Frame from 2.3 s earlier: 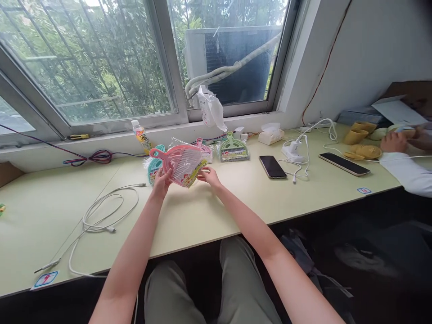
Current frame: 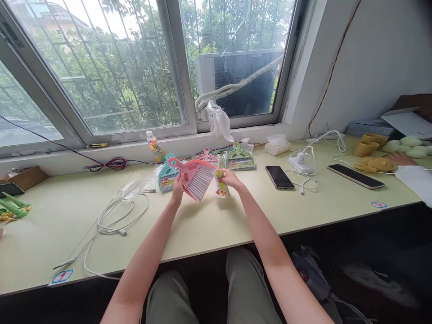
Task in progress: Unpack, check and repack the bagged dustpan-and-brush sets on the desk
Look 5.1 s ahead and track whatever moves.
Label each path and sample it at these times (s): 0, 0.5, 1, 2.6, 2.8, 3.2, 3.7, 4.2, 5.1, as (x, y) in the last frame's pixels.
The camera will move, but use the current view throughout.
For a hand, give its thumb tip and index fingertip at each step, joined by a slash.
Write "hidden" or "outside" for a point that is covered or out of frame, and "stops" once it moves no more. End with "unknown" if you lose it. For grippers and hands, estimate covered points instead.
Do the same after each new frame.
pink dustpan: (194, 176) (202, 189) hidden (203, 186) (212, 199) (215, 203) (214, 202) (217, 200) (224, 200)
pink hand brush with white bristles: (196, 178) (203, 191) (207, 191) (236, 192) (251, 197) (249, 197) (246, 194) (248, 194) (230, 201)
colourful paper label: (221, 183) (255, 182) stops
left hand: (186, 173)/(186, 171) (194, 176)/(196, 175) unknown
right hand: (218, 180)/(219, 175) (212, 172)/(212, 172) (204, 179)/(207, 178) (227, 179)/(232, 185) (245, 187)/(248, 187) (244, 188)/(246, 188) (265, 169)/(260, 170) (246, 184)/(249, 185) (223, 194)/(226, 192)

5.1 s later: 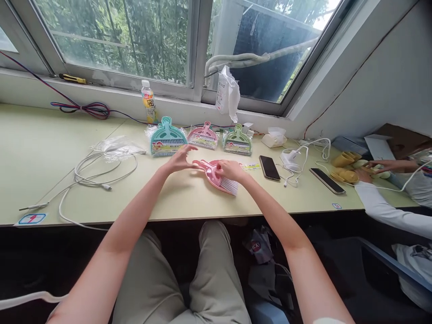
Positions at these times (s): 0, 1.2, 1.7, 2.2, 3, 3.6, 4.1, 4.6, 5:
pink dustpan: (216, 177) (220, 169) (219, 167) (218, 167) (216, 167) (215, 168) (199, 162) (197, 155) (196, 154)
pink hand brush with white bristles: (221, 179) (222, 169) (221, 167) (220, 167) (216, 166) (216, 167) (199, 165) (197, 158) (197, 157)
colourful paper label: (250, 167) (250, 167) (250, 167) (250, 167) (250, 167) (250, 167) (250, 167) (227, 184) (215, 203)
left hand: (199, 168)/(198, 156) (200, 166)/(206, 167) (201, 169)/(207, 168) (200, 168)/(207, 163) (198, 168)/(206, 166) (197, 168)/(205, 167) (198, 154)/(201, 152) (191, 154)/(192, 149) (190, 155)/(190, 150)
right hand: (216, 171)/(219, 171) (216, 166)/(215, 168) (215, 170)/(216, 170) (215, 169)/(217, 169) (214, 167)/(214, 169) (211, 167)/(212, 169) (202, 146)/(203, 139) (220, 204)/(220, 188) (214, 191)/(209, 191)

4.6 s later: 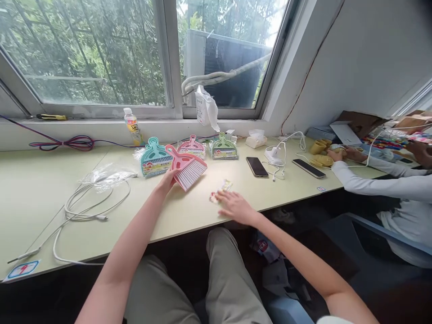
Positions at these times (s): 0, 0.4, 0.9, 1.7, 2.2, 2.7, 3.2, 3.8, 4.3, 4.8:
pink dustpan: (188, 169) (187, 168) (182, 164) (175, 158) (179, 166) (179, 169) (180, 164) (179, 166) (185, 160) (188, 156)
pink hand brush with white bristles: (188, 172) (188, 171) (183, 164) (177, 159) (180, 167) (180, 170) (181, 165) (181, 167) (186, 160) (189, 158)
colourful paper label: (221, 191) (212, 209) (178, 168) (182, 166) (188, 172) (187, 173) (189, 168) (189, 170) (194, 165) (196, 164)
clear plastic bag: (109, 179) (109, 179) (109, 179) (109, 179) (109, 179) (105, 177) (130, 134) (154, 152) (155, 142) (182, 148)
left hand: (182, 169)/(182, 165) (181, 170)/(181, 165) (174, 165)/(175, 164) (178, 168)/(172, 158) (133, 164)/(128, 161) (122, 178)/(123, 174) (143, 164)/(145, 149) (153, 168)/(164, 161) (160, 162)/(133, 153) (185, 179)/(184, 161)
right hand: (218, 211)/(215, 195) (209, 199)/(205, 201) (182, 176)/(173, 174) (184, 165)/(186, 159) (186, 172)/(189, 168) (185, 172)/(189, 169) (186, 168)/(190, 166) (187, 169)/(190, 165) (190, 165)/(193, 163) (193, 163)/(197, 162)

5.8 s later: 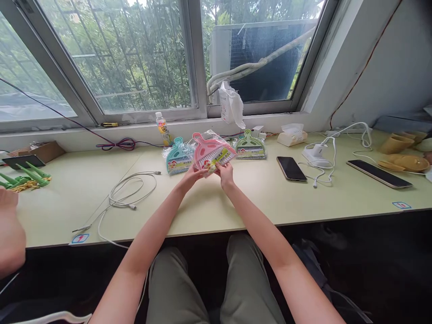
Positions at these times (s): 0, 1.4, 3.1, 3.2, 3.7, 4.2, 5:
pink dustpan: (212, 152) (210, 151) (198, 163) (194, 161) (201, 162) (203, 163) (218, 152)
pink hand brush with white bristles: (212, 154) (211, 153) (198, 163) (194, 161) (201, 162) (203, 165) (219, 154)
colourful paper label: (216, 161) (213, 162) (200, 168) (196, 164) (203, 167) (205, 173) (219, 161)
clear plastic bag: (210, 150) (211, 149) (198, 164) (194, 162) (201, 163) (203, 165) (218, 152)
left hand: (207, 169)/(206, 160) (205, 164)/(200, 159) (188, 169)/(190, 168) (184, 167)/(186, 167) (191, 174)/(192, 171) (195, 178)/(197, 170) (187, 174)/(180, 157)
right hand: (214, 162)/(219, 161) (219, 157)/(219, 158) (228, 163)/(217, 155) (219, 169)/(211, 155) (216, 160)/(212, 160) (217, 167)/(217, 161) (231, 164)/(233, 157)

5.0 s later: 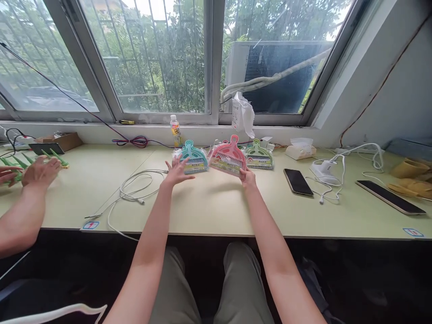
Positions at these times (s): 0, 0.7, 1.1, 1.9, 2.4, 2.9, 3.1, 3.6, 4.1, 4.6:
pink dustpan: (229, 157) (190, 168) (187, 158) (189, 156) (193, 157) (188, 157) stops
pink hand brush with white bristles: (229, 159) (191, 169) (189, 158) (190, 158) (193, 158) (188, 160) stops
colourful paper label: (227, 166) (191, 175) (193, 165) (194, 163) (199, 164) (195, 165) (193, 165) (187, 167) stops
clear plastic bag: (229, 157) (189, 168) (186, 157) (188, 155) (193, 156) (188, 158) stops
pink dustpan: (223, 152) (223, 152) (223, 152) (224, 158) (236, 183) (227, 173) (214, 151) (208, 159) (205, 158) (204, 165)
pink hand brush with white bristles: (223, 154) (223, 154) (223, 154) (224, 160) (237, 185) (228, 175) (214, 152) (208, 161) (206, 160) (206, 167)
colourful paper label: hidden (221, 160) (221, 160) (222, 164) (238, 191) (231, 181) (214, 160) (209, 168) (213, 168) (216, 174)
clear plastic bag: (223, 153) (223, 153) (223, 153) (224, 159) (236, 184) (228, 173) (214, 152) (209, 159) (206, 156) (202, 158)
left hand: (194, 175)/(189, 158) (180, 169)/(179, 165) (191, 168)/(196, 163) (187, 169)/(197, 168) (192, 170)/(199, 165) (201, 161)/(204, 158) (188, 151)/(201, 151) (201, 159)/(203, 156) (191, 157)/(199, 156) (184, 154)/(191, 153)
right hand: (238, 170)/(241, 164) (209, 170)/(207, 165) (207, 164)/(206, 159) (226, 173)/(222, 167) (247, 182)/(249, 177) (240, 164)/(240, 162) (231, 151)/(231, 149) (214, 169)/(213, 163) (218, 163)/(219, 167) (217, 166)/(221, 163)

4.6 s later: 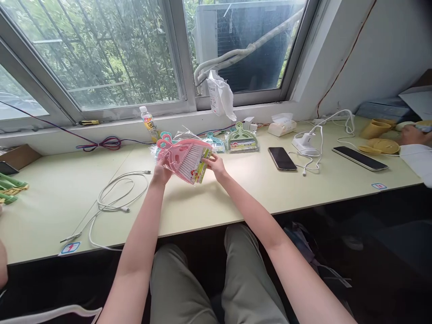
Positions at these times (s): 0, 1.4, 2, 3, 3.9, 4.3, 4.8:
pink dustpan: (187, 159) (194, 155) (198, 163) (207, 175) (229, 179) (231, 178) (227, 175)
pink hand brush with white bristles: (189, 161) (196, 156) (200, 167) (245, 168) (248, 169) (231, 176) (227, 174)
colourful paper label: (200, 167) (207, 162) (256, 147) hidden hidden (266, 167) (266, 167)
clear plastic bag: (182, 153) (122, 171) stops
left hand: (163, 151)/(171, 148) (184, 155)/(183, 150) (187, 154)/(190, 155) (198, 162)/(197, 171) (213, 184)/(212, 190) (208, 179)/(211, 168) (203, 173)/(211, 173)
right hand: (200, 158)/(205, 154) (208, 153)/(212, 152) (254, 149)/(251, 145) (234, 158)/(238, 161) (240, 160)/(241, 159) (224, 173)/(222, 174) (221, 171)/(221, 172)

